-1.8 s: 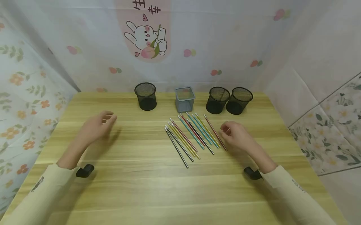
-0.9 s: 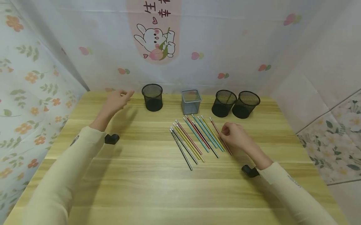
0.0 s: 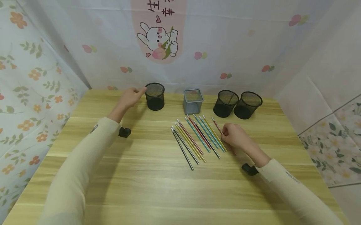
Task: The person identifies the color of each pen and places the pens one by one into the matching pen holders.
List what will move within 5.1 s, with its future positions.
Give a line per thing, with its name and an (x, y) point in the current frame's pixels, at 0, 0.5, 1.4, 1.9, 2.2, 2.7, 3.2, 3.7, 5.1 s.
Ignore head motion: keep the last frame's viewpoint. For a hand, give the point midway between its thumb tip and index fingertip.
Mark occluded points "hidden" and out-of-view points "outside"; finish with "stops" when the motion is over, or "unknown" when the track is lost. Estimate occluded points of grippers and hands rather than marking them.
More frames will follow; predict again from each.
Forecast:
red pencil: (223, 136) (224, 136) (232, 135) (235, 129) (238, 124) (242, 115) (251, 107) (262, 98) (270, 89)
right hand: (225, 136) (226, 136) (234, 135) (238, 130) (240, 125) (245, 118) (252, 111) (262, 102) (271, 91)

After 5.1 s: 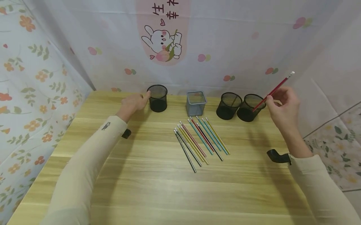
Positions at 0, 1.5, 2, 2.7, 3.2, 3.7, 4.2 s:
red pencil: (274, 91) (270, 88) (267, 88) (261, 93) (255, 97) (248, 100) (248, 100)
right hand: (274, 94) (272, 89) (270, 89) (265, 93) (258, 98) (255, 100) (253, 100)

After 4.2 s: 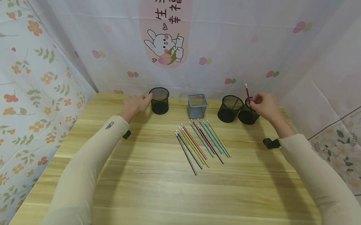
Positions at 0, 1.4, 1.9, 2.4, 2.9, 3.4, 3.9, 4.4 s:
right hand: (254, 102) (233, 115) (224, 124) (220, 127) (219, 129) (216, 130) stops

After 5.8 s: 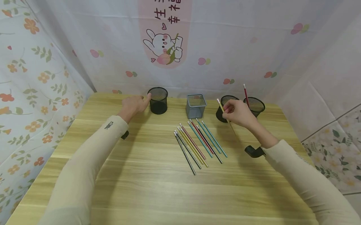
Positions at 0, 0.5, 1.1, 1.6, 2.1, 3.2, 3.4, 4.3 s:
yellow pencil: (227, 119) (236, 103) (243, 88) (237, 95) (232, 101) (225, 102) stops
right hand: (227, 113) (239, 95) (250, 81) (244, 88) (236, 94) (236, 96) (235, 99) (227, 106)

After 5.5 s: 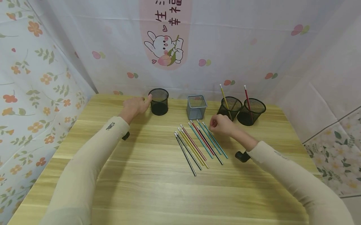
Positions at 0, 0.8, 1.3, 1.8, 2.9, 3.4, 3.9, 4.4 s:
blue pencil: (215, 140) (216, 139) (217, 139) (220, 137) (224, 129) (224, 122) (224, 113) (224, 104)
right hand: (213, 128) (212, 131) (212, 132) (215, 129) (221, 119) (223, 112) (226, 104) (227, 96)

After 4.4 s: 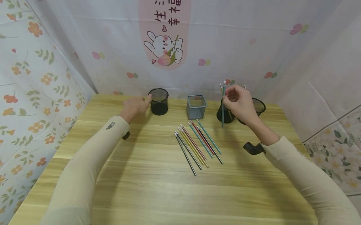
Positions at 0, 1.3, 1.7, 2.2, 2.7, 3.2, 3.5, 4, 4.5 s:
blue pencil: (223, 104) (213, 90) (210, 88) (203, 94) (199, 101) (191, 100) stops
right hand: (227, 96) (220, 84) (217, 81) (207, 87) (202, 94) (201, 96) (204, 96) (209, 100) (208, 113)

